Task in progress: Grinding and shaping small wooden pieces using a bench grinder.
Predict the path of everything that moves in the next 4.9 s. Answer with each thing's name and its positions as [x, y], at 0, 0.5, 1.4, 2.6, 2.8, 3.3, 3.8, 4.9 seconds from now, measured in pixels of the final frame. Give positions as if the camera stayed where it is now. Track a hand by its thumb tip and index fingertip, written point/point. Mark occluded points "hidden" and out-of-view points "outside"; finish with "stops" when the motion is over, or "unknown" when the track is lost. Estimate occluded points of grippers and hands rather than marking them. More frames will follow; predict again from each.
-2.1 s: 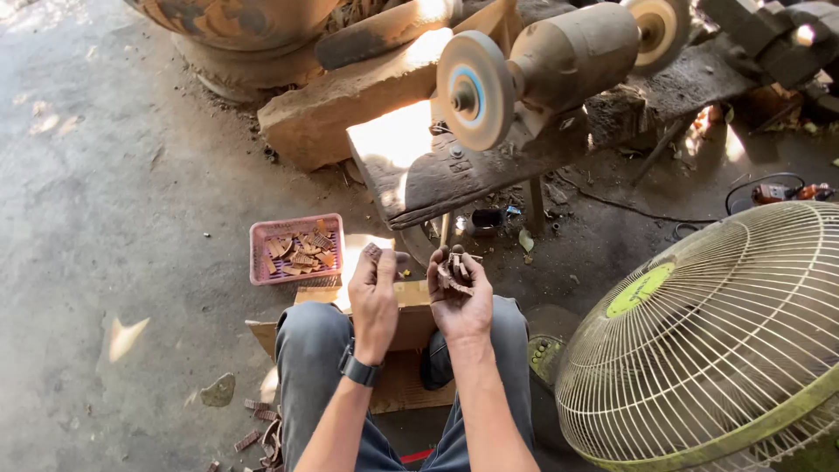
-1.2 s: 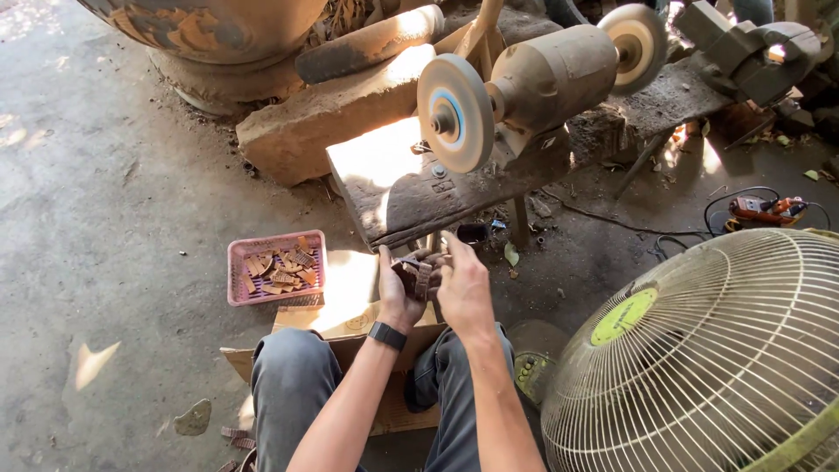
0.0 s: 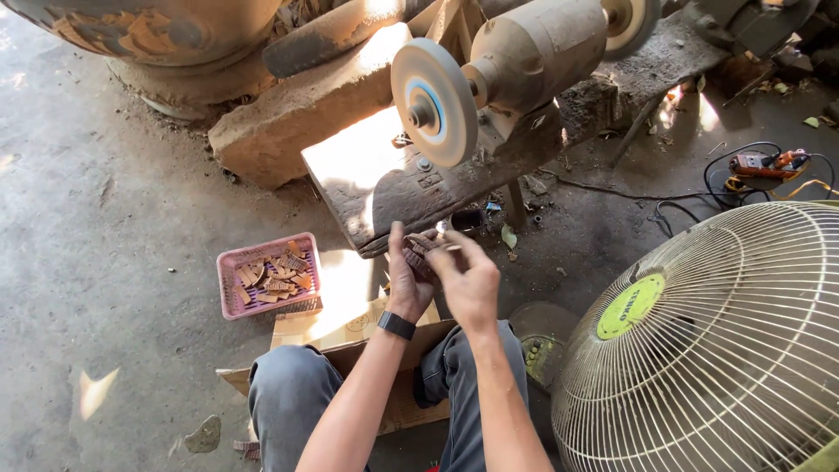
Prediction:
handful of small wooden pieces: [419, 257] [418, 196] [427, 190] [418, 195] [426, 191] [419, 199] [418, 200] [410, 197]
small ridged wooden piece: [443, 245] [446, 183] [459, 184] [447, 183] [455, 188] [447, 186] [442, 193] [436, 187]
left hand: [396, 224]/[427, 231] [440, 191]/[441, 195] [451, 179]/[452, 179] [442, 194]/[438, 192] [450, 187]/[445, 193] [442, 198]/[436, 203] [439, 198]/[431, 196] [430, 195]/[421, 194]
right hand: [434, 252]/[444, 234] [454, 184]/[450, 178] [474, 175]/[475, 170] [458, 190]/[452, 179] [463, 184]/[458, 173] [457, 194]/[450, 180] [452, 201]/[446, 192] [448, 182]/[443, 177]

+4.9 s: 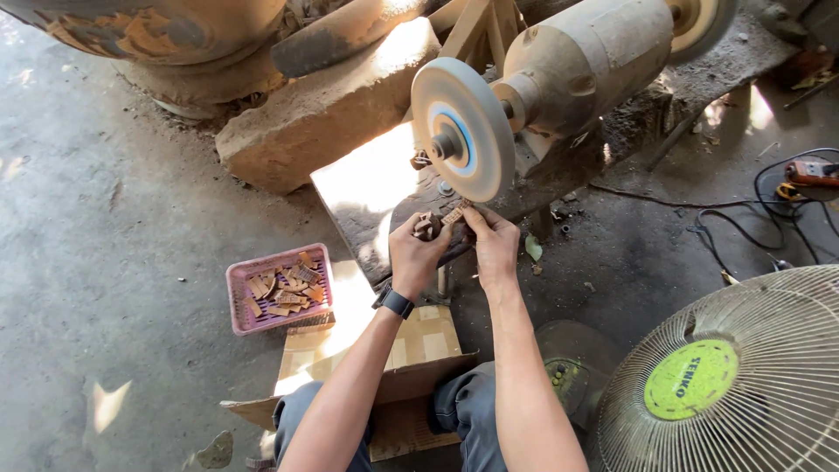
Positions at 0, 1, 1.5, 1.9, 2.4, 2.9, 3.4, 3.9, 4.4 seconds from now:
small ridged wooden piece: [455, 215] [468, 209] [469, 233] hidden hidden hidden hidden hidden hidden
small ridged wooden piece: hidden hidden hidden [467, 222] [456, 208] [468, 210] [463, 210] [460, 212] [465, 206]
left hand: [448, 226]/[438, 223] [464, 224]/[457, 229] [467, 246]/[460, 252] [448, 236]/[453, 236] [447, 215]/[447, 215] [461, 215]/[458, 214] [458, 219]/[452, 217] [458, 224]/[450, 227] [460, 227]/[450, 223]
right hand: [469, 209]/[463, 202] [477, 212]/[472, 204] [454, 242]/[454, 242] [479, 221]/[479, 222] [473, 207]/[475, 202] [482, 203]/[484, 205] [478, 213]/[472, 204] [475, 217]/[468, 205] [467, 216]/[468, 212]

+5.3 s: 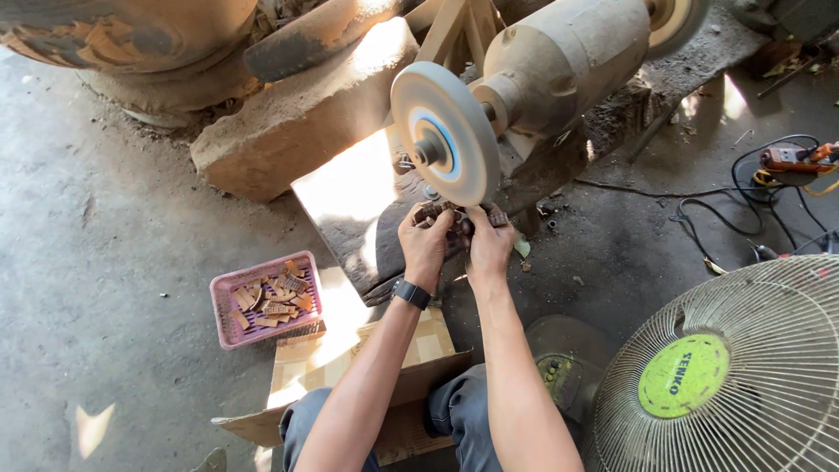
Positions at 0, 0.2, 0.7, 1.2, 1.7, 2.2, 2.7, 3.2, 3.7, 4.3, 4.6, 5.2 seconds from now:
handful of small wooden pieces: [426, 215] [408, 222] [425, 219] [428, 219] [426, 254] [418, 233] [413, 216] [409, 222] [426, 214] [425, 216] [423, 227] [408, 218]
small ridged wooden piece: [458, 208] [436, 206] [457, 213] [458, 211] [472, 226] hidden hidden hidden hidden hidden hidden hidden
small ridged wooden piece: hidden hidden hidden hidden hidden [463, 219] [450, 207] [437, 207] [460, 209] [461, 212] [453, 207] [446, 210]
left hand: [449, 210]/[446, 208] [431, 218]/[425, 218] [453, 212]/[448, 215] [454, 215]/[447, 215] [407, 215]/[428, 243] [447, 232]/[440, 234] [438, 208]/[440, 209] [434, 218]/[432, 210] [452, 211]/[450, 210] [455, 213]/[447, 216] [448, 226]/[444, 227] [431, 215]/[431, 213]
right hand: [469, 201]/[468, 202] [450, 207]/[450, 206] [467, 209]/[461, 195] [468, 210]/[460, 196] [447, 229]/[458, 234] [472, 218]/[472, 213] [464, 203]/[468, 201] [451, 203]/[455, 203] [470, 206]/[465, 200] [471, 208]/[465, 205] [456, 213]/[457, 208] [461, 223]/[464, 214]

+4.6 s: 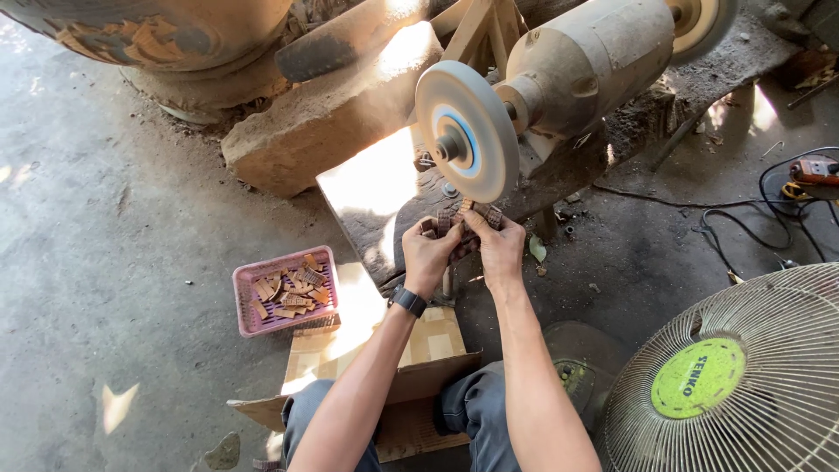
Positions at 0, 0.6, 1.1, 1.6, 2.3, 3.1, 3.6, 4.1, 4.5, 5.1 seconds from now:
handful of small wooden pieces: [435, 227] [421, 217] [424, 218] [429, 222] [436, 217] [437, 242] [442, 248] [429, 230] [444, 217] [417, 228]
small ridged wooden piece: [465, 207] [458, 210] [456, 205] [460, 212] [470, 213] [479, 227] [487, 223] hidden hidden hidden
small ridged wooden piece: hidden hidden hidden hidden hidden [447, 225] [456, 229] [458, 211] [471, 212] [443, 208]
left hand: [460, 226]/[456, 228] [443, 214]/[443, 213] [452, 213]/[453, 210] [455, 219]/[453, 220] [464, 215]/[462, 213] [457, 248]/[465, 239] [459, 251]/[467, 232] [451, 220]/[451, 223] [464, 209]/[465, 211] [436, 218]/[426, 208]
right hand: [468, 213]/[469, 208] [473, 223]/[476, 215] [474, 203]/[475, 205] [473, 215]/[471, 214] [479, 212]/[476, 213] [449, 227]/[450, 229] [455, 231]/[456, 234] [470, 213]/[475, 203] [485, 202]/[486, 199] [452, 211]/[456, 208]

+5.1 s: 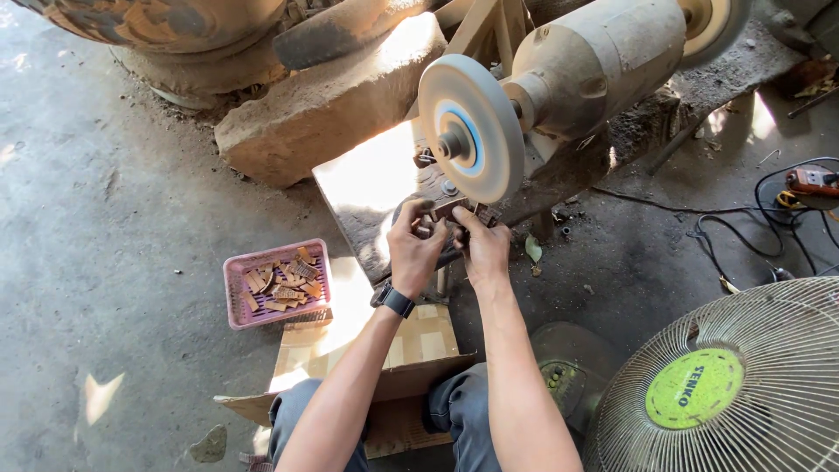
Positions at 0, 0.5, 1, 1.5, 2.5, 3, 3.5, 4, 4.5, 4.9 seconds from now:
handful of small wooden pieces: [422, 227] [442, 223] [451, 216] [451, 219] [453, 228] [426, 228] [448, 224] [449, 220] [444, 251] [444, 257]
small ridged wooden piece: [448, 207] [475, 217] [480, 213] [479, 214] [485, 218] [453, 209] [476, 213] [478, 209] [493, 222] hidden
left hand: [441, 218]/[432, 207] [468, 217]/[457, 224] [475, 208]/[468, 217] [474, 213]/[465, 218] [474, 219]/[474, 220] [445, 221]/[437, 217] [474, 216]/[463, 220] [474, 210]/[466, 214] [438, 217]/[451, 228] [459, 232]/[461, 235]
right hand: [458, 211]/[462, 207] [484, 213]/[483, 211] [490, 205]/[487, 204] [488, 211]/[486, 205] [501, 217]/[497, 219] [467, 209]/[470, 210] [487, 212]/[487, 213] [488, 209]/[487, 206] [476, 225]/[480, 226] [484, 223]/[487, 229]

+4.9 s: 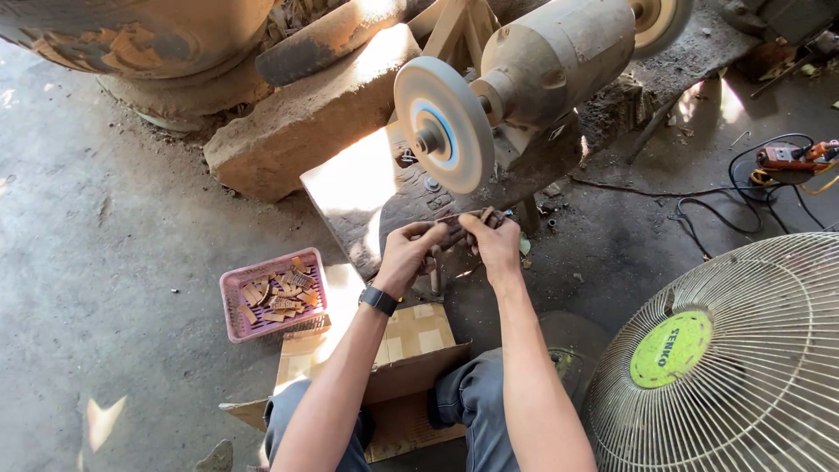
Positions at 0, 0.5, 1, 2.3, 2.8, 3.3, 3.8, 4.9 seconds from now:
handful of small wooden pieces: [427, 252] [449, 232] [412, 231] [419, 229] [412, 235] hidden hidden hidden
small ridged wooden piece: [454, 218] [466, 209] [440, 212] [447, 206] [445, 210] [468, 203] [443, 205] [458, 202]
left hand: [440, 227]/[443, 230] [456, 206]/[457, 212] [430, 220]/[423, 210] [443, 219]/[436, 223] [437, 228]/[427, 217] [454, 207]/[456, 209] [440, 214]/[434, 221] [451, 204]/[445, 213]
right hand: [464, 217]/[467, 224] [481, 203]/[483, 198] [451, 213]/[453, 210] [455, 214]/[457, 214] [448, 216]/[454, 219] [478, 211]/[480, 208] [457, 207]/[460, 202] [462, 205]/[462, 198]

